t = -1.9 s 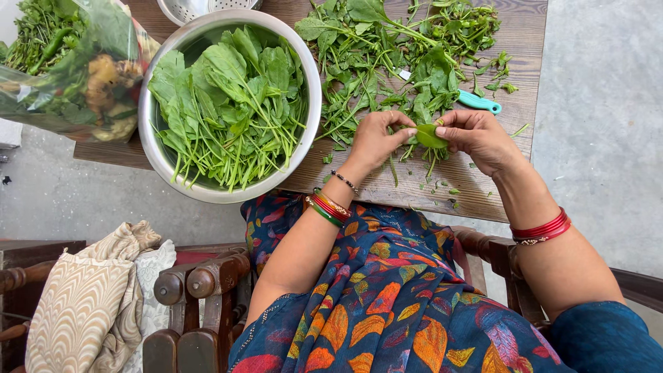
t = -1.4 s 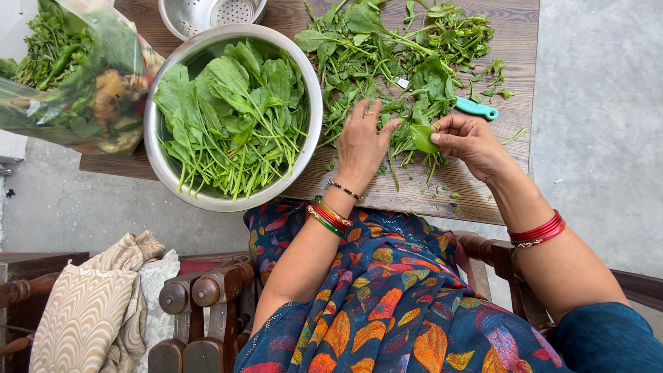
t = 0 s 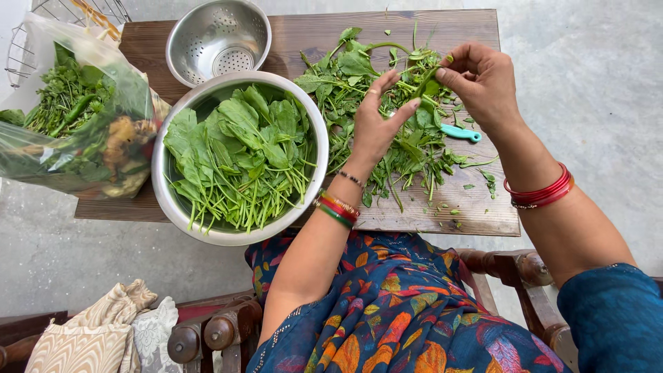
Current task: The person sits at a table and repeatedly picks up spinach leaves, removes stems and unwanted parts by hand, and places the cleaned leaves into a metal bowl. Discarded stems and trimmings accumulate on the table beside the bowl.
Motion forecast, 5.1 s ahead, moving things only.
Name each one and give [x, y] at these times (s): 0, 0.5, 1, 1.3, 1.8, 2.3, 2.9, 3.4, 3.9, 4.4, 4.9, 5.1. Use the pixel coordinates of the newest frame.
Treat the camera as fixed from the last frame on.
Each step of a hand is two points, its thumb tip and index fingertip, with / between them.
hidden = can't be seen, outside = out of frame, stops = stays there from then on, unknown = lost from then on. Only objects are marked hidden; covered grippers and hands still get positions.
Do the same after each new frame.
broad spinach leaf with long stem: [427, 81] [420, 97] [389, 145] [374, 131] [202, 134] stops
large rounded spinach leaf: hidden hidden [417, 120] [417, 120] [417, 120] [414, 122] [419, 81] [383, 114] [238, 123] stops
small spinach sprig: hidden hidden hidden hidden hidden hidden hidden hidden hidden [391, 157] [358, 142] [378, 156]
left hand: [412, 105]/[394, 74] [403, 128]/[405, 123] [376, 169]/[378, 164] [368, 161]/[371, 157] [269, 146]/[244, 128] [368, 171]/[359, 149] [410, 111]/[402, 95] [373, 137]/[373, 136] [268, 149]/[246, 133] [385, 151]/[390, 146] [370, 153]/[370, 141] [385, 167]/[387, 157]
right hand: [438, 70]/[443, 65] [422, 101]/[420, 84] [429, 89]/[432, 81] [422, 120]/[427, 114] [422, 148]/[426, 143] [422, 112]/[429, 108] [435, 79]/[438, 77] [435, 78]/[440, 66] [416, 163]/[420, 155] [418, 178]/[418, 172] [431, 167]/[430, 160] [414, 169]/[415, 161]

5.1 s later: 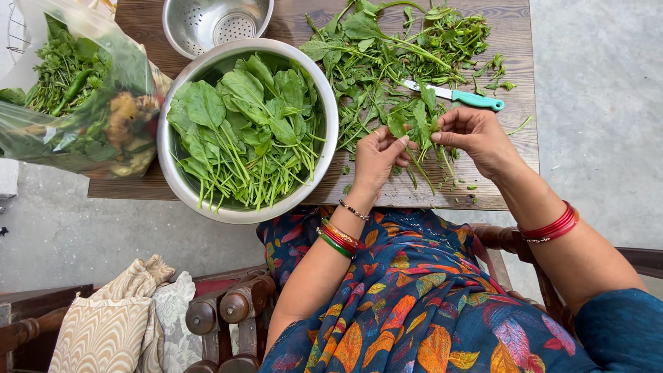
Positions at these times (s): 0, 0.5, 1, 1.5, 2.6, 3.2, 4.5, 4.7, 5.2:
narrow oval spinach leaf: hidden hidden hidden [466, 47] [410, 88] [422, 113] [417, 104] [381, 97] [363, 99]
left hand: [405, 137]/[408, 126] [406, 138]/[406, 133] [409, 135]/[409, 131] [269, 116]/[228, 92] [407, 112]/[407, 99] [418, 128]/[427, 126] [408, 136]/[414, 126] [382, 131]/[379, 114] [399, 141]/[402, 129]
right hand: [437, 139]/[437, 130] [427, 139]/[427, 133] [430, 139]/[429, 128] [463, 60]/[463, 52] [428, 76]/[427, 69] [430, 89]/[429, 92] [443, 82]/[438, 83] [445, 114]/[446, 110] [458, 116]/[460, 110]

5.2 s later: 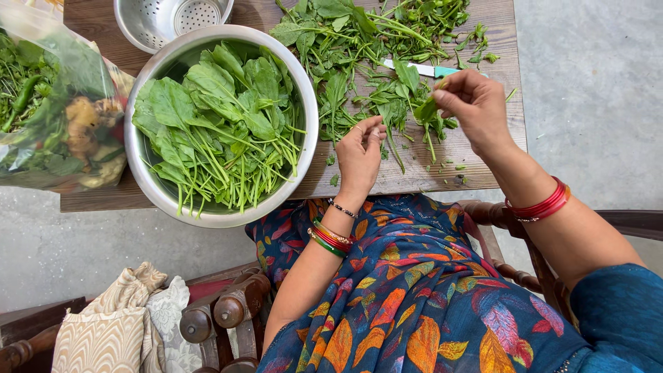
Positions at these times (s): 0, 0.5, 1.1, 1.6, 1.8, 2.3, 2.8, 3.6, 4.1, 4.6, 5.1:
small folded spinach leaf: [427, 108] [413, 125] [354, 115] hidden hidden hidden hidden hidden hidden hidden hidden
pointed spinach leaf with long stem: [406, 75] [406, 75] [406, 75] [424, 53] [420, 46] [402, 64] [375, 88] [161, 88] hidden hidden hidden
small spinach leaf with thin stem: hidden hidden hidden hidden hidden hidden hidden hidden [422, 78] [398, 99] [391, 102]
left hand: [379, 129]/[381, 116] [399, 119]/[403, 116] [350, 122]/[347, 113] [302, 116]/[296, 108] [381, 103]/[370, 83] [403, 107]/[404, 101] [384, 94]/[387, 90] [191, 87]/[177, 85] [344, 113]/[330, 83] [395, 109]/[394, 106] [394, 113]/[390, 111]
right hand: [437, 98]/[438, 92] [433, 110]/[430, 102] [427, 97]/[426, 91] [430, 63]/[432, 63] [429, 58]/[431, 51] [420, 44]/[421, 40] [404, 53]/[407, 50] [452, 83]/[453, 72] [427, 76]/[429, 75] [411, 97]/[407, 95] [398, 101]/[397, 98]

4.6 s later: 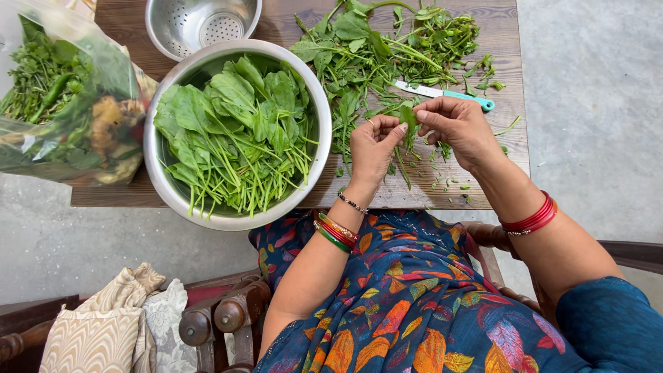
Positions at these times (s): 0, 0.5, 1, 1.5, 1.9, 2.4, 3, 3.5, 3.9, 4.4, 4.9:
small spinach leaf with thin stem: [408, 116] [401, 119] [406, 123] [385, 130] [349, 122] hidden hidden hidden hidden hidden hidden
small spinach sprig: hidden hidden hidden hidden hidden [417, 134] [402, 131] [394, 135] [322, 109] hidden hidden
left hand: [405, 126]/[403, 123] [404, 129]/[399, 128] [402, 131]/[400, 128] [387, 135]/[384, 133] [343, 131]/[341, 124] [308, 134]/[300, 127] [399, 147]/[391, 124] [380, 142]/[382, 133] [317, 118]/[308, 108] [266, 126]/[240, 102] [297, 144]/[281, 118]
right hand: [421, 116]/[417, 113] [408, 118]/[407, 115] [441, 80]/[445, 77] [388, 122]/[387, 116] [425, 78]/[431, 75] [421, 142]/[423, 129] [416, 166]/[410, 152] [411, 167]/[407, 154] [361, 164]/[353, 146] [440, 107]/[437, 99] [439, 130]/[436, 121]

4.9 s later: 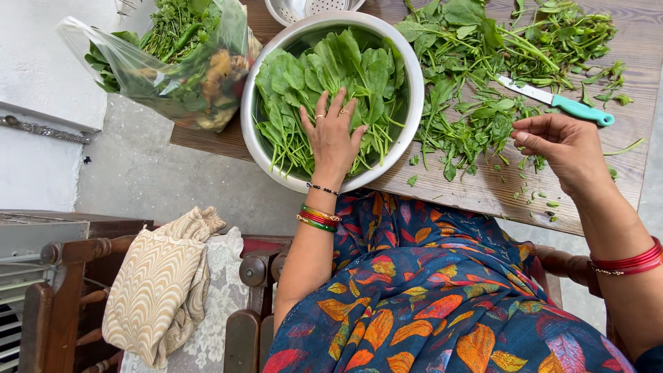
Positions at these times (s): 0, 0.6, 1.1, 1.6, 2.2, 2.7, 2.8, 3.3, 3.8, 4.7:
tiny spinach leaf piece: hidden hidden hidden [396, 104] [390, 88] [404, 80] [415, 71] hidden hidden hidden
left hand: [365, 129]/[355, 100] [373, 113]/[370, 109] [381, 112]/[377, 105] [399, 106]/[390, 100] [384, 91]/[381, 88] [376, 87]/[373, 80] [371, 87]/[367, 81] [362, 108]/[355, 88] [432, 171]/[428, 148] [452, 179]/[464, 171]
right hand: [521, 137]/[519, 127] [518, 137]/[515, 128] [504, 120]/[503, 109] [408, 103]/[405, 88] [398, 87]/[397, 79] [399, 85]/[403, 73] [413, 78]/[418, 68] [509, 71]/[510, 56] [529, 105]/[529, 90] [480, 143]/[485, 119]

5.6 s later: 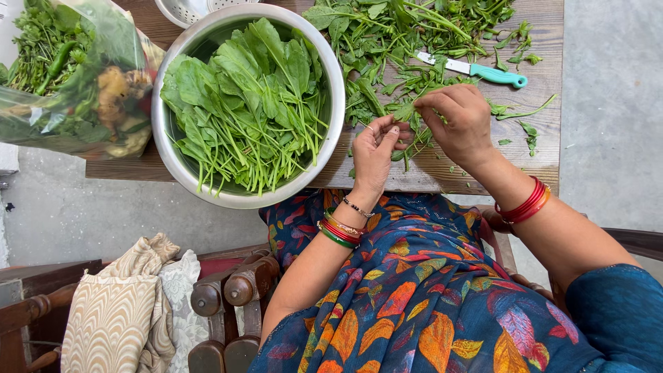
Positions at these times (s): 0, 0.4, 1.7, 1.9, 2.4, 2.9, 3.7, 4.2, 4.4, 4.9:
small yellowish spinach leaf: hidden hidden hidden hidden hidden hidden hidden [417, 108] [429, 118] [381, 99]
left hand: [396, 130]/[400, 118] [384, 145]/[386, 130] [344, 115]/[338, 108] [264, 120]/[257, 122] [370, 137]/[374, 126] [369, 109]/[365, 105] [378, 127]/[383, 118] [415, 104]/[412, 100] [413, 102]/[414, 100] [374, 97]/[374, 88]
right hand: [422, 107]/[423, 102] [430, 19]/outside [475, 87]/[474, 85] [456, 112]/[449, 98] [424, 113]/[423, 107] [437, 105]/[431, 97] [438, 86]/[440, 82] [450, 101]/[448, 93] [445, 104]/[440, 97] [426, 148]/[431, 134]

